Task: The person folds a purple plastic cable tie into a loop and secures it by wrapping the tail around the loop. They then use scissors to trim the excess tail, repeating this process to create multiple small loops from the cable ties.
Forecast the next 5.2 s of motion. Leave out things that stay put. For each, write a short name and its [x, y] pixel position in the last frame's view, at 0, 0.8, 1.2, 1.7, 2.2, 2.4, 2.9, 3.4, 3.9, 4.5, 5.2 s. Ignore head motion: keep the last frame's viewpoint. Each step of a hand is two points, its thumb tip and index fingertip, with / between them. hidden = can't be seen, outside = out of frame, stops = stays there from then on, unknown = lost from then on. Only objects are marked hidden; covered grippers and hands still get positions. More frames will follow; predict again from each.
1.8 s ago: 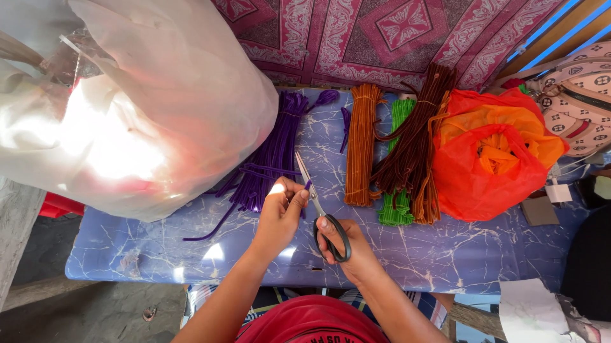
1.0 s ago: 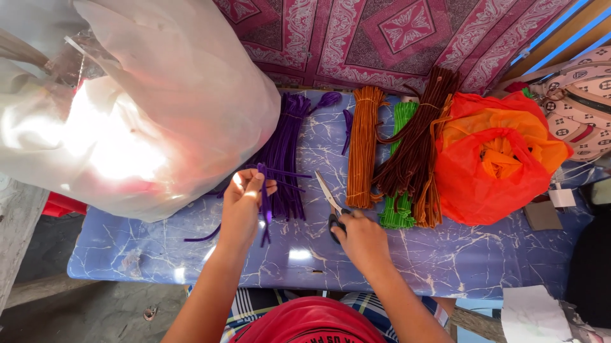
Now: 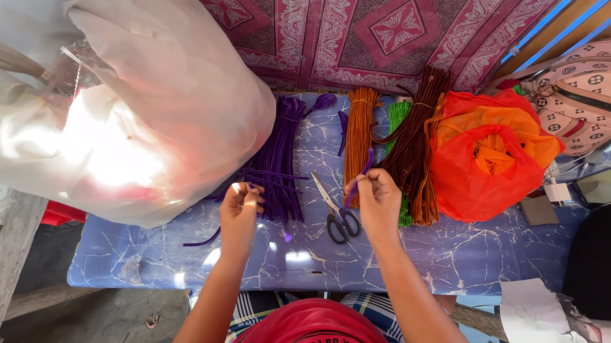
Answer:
purple pipe cleaner piece: [361, 177] [314, 193] [320, 215] [331, 205] [324, 204] [324, 189] [334, 178] [330, 183] [332, 186] [333, 183] [340, 196]
left hand: [256, 189]/[257, 190] [307, 194]/[304, 193] [314, 214]/[308, 215] [292, 206]/[289, 205] [311, 206]/[311, 205] [296, 189]/[297, 191] [329, 201]/[331, 203] [329, 204]/[329, 206] [325, 205]/[328, 209] [323, 203]/[327, 208] [325, 212]/[322, 212]
right hand: [358, 181]/[352, 182] [334, 199]/[325, 198] [332, 208]/[325, 213] [344, 203]/[336, 210] [341, 202]/[333, 205] [351, 196]/[344, 196] [345, 182]/[337, 188] [336, 191]/[332, 199] [337, 192]/[335, 198] [340, 189]/[336, 194] [325, 208]/[326, 203]

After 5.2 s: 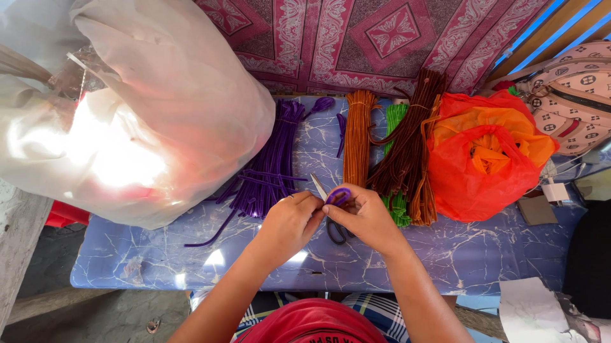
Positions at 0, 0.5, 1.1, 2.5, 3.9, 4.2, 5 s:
purple pipe cleaner piece: [338, 196] [333, 218] [326, 209] [257, 183] [283, 183] [270, 186] [288, 193]
purple pipe cleaner piece: hidden hidden hidden [271, 179] [317, 179] [311, 177] [326, 187]
left hand: [324, 212]/[321, 213] [318, 226]/[312, 228] [319, 228]/[315, 235] [272, 187]/[272, 184] [292, 188]/[300, 182] [286, 186]/[289, 182] [292, 182]/[288, 182]
right hand: [324, 208]/[324, 204] [346, 210]/[349, 207] [338, 194]/[332, 189] [324, 215]/[318, 213] [343, 196]/[341, 197] [342, 197]/[341, 196] [361, 202]/[358, 201]

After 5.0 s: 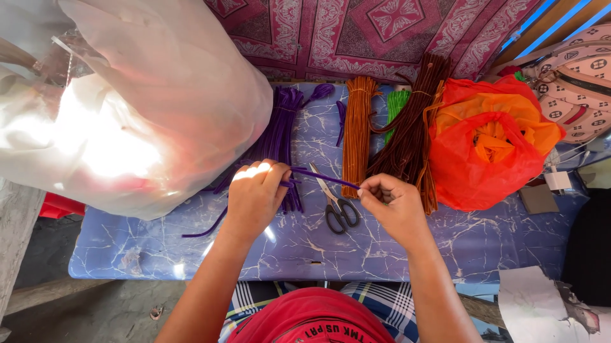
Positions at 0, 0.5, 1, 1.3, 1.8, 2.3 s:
purple pipe cleaner piece: [285, 184] [304, 197] [306, 203] [314, 209] [309, 223] [295, 217]
purple pipe cleaner piece: [325, 177] [334, 177] [328, 182] [338, 193] [335, 209] [324, 198]
left hand: [289, 172]/[285, 173] [322, 193]/[325, 199] [325, 197]/[326, 204] [323, 206]/[322, 207] [320, 218]/[313, 222] [310, 223]/[309, 222]
right hand: [360, 192]/[357, 191] [341, 191]/[338, 193] [336, 191]/[334, 191] [324, 203]/[325, 197] [352, 204]/[350, 200] [340, 194]/[337, 184]

